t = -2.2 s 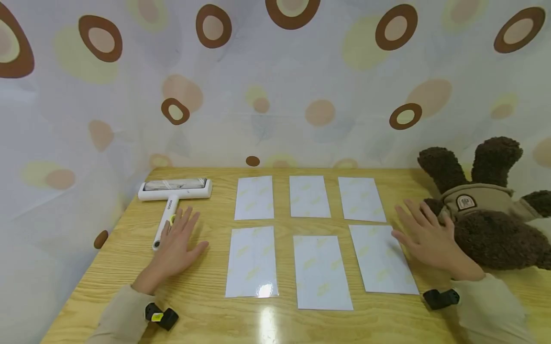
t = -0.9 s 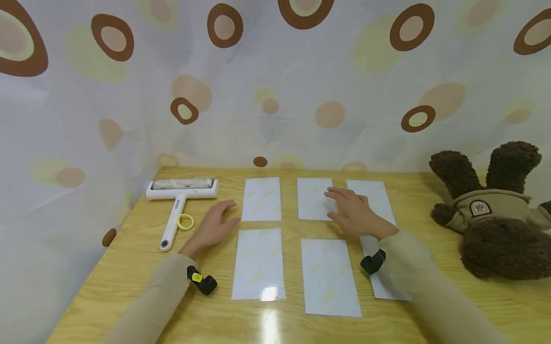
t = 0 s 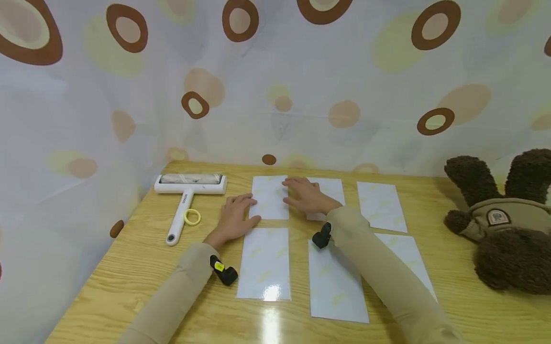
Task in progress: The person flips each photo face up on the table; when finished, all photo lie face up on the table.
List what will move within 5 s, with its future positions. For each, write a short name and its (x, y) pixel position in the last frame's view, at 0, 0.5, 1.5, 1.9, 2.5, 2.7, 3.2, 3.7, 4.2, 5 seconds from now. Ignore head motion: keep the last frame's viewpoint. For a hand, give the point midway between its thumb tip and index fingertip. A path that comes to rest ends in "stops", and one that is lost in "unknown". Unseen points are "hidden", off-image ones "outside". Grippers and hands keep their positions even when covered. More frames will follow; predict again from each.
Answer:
left hand: (265, 208) (266, 208) (263, 204) (259, 201) (263, 191) (265, 185) (274, 184) (278, 189) (278, 197) (274, 201)
right hand: (289, 191) (277, 186) (280, 182) (281, 180) (269, 174) (267, 174) (272, 168) (279, 167) (285, 178) (283, 189)

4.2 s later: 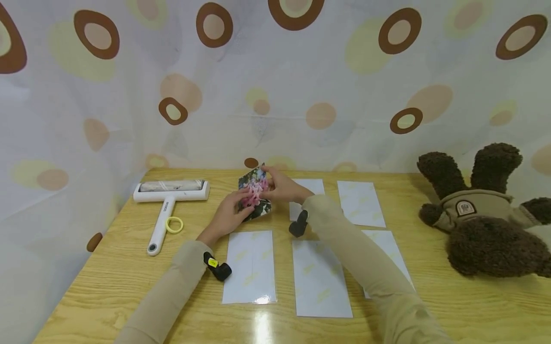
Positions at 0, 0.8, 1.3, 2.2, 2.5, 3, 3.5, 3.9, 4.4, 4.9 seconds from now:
left hand: (261, 199) (257, 204) (256, 201) (303, 200) (304, 204) (306, 205) (301, 194) (300, 190) (313, 186) (310, 176)
right hand: (267, 181) (266, 192) (267, 191) (313, 183) (317, 186) (318, 186) (318, 186) (310, 184) (307, 182) (314, 169)

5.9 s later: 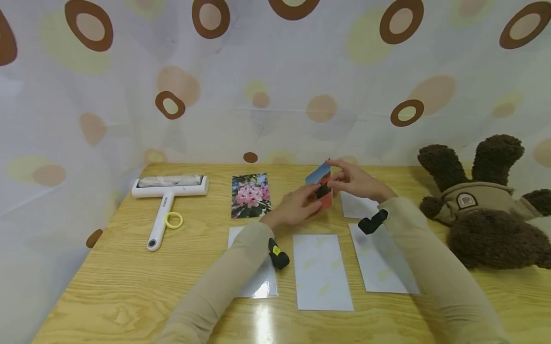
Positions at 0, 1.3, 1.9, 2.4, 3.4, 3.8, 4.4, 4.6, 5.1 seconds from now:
photo of a vehicle in a red desert: (319, 187) (303, 194) stops
photo of reeds at sunset: (360, 201) (360, 201) (360, 201) (360, 201) (360, 201) (370, 193) (360, 183) stops
left hand: (327, 192) (310, 200) (309, 200) (316, 193) (354, 208) (352, 206) (351, 185) (352, 184) (357, 185)
right hand: (330, 171) (319, 187) (317, 190) (334, 180) (363, 186) (363, 182) (358, 166) (355, 162) (350, 161)

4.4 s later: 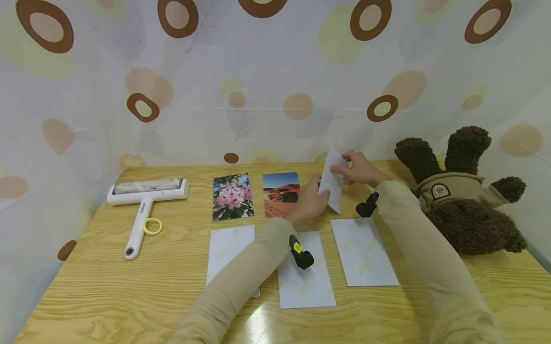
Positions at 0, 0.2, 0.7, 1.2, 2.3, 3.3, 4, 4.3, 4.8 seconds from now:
photo of reeds at sunset: (332, 181) (330, 182) (330, 177) (332, 182) (334, 186) (331, 192) stops
left hand: (332, 182) (332, 180) (337, 182) (344, 182) (331, 200) (332, 205) (317, 197) (295, 206) (250, 228)
right hand: (338, 162) (335, 158) (330, 158) (332, 161) (343, 173) (340, 186) (334, 180) (313, 192) (275, 217)

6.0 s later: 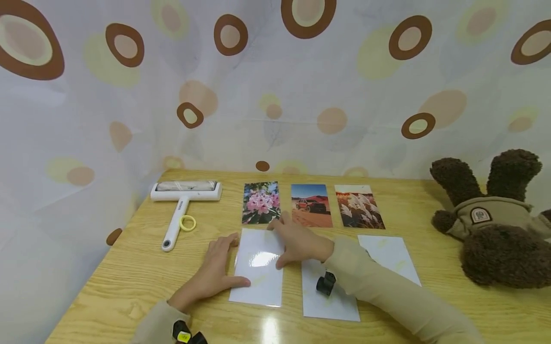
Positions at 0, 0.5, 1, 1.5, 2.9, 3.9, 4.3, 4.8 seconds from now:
left hand: (253, 252) (257, 243) (254, 234) (270, 241) (274, 262) (266, 261) (269, 258) (299, 267)
right hand: (277, 244) (273, 238) (262, 234) (268, 235) (279, 248) (276, 252) (290, 253) (322, 257)

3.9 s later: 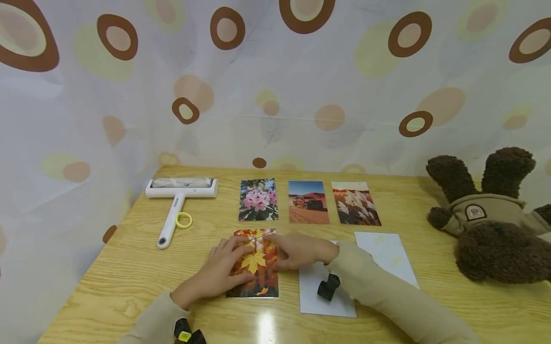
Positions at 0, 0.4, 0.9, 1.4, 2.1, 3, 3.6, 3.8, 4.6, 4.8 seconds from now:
photo of a potted plant: (326, 279) (326, 279) (326, 279) (333, 275) (333, 275) (321, 277) (330, 274) (331, 273) (324, 265) (325, 264)
left hand: (263, 258) (266, 256) (296, 265) (319, 280) (317, 263) (328, 251) (337, 257) (339, 259) (326, 254) (322, 256)
right hand: (273, 250) (287, 251) (319, 254) (328, 255) (325, 243) (326, 240) (336, 238) stops

